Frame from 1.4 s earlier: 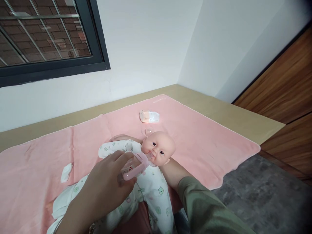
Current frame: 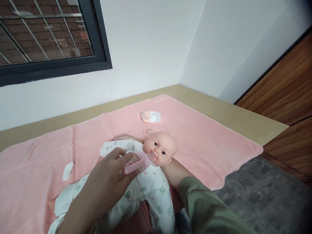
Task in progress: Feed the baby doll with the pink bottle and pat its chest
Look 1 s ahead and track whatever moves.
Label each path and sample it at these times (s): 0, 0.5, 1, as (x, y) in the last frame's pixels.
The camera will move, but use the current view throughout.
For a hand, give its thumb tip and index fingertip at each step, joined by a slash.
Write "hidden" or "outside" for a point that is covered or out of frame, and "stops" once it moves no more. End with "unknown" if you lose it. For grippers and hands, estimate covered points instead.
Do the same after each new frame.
left hand: (136, 166)/(138, 161) (139, 185)/(138, 163) (134, 177)/(135, 162)

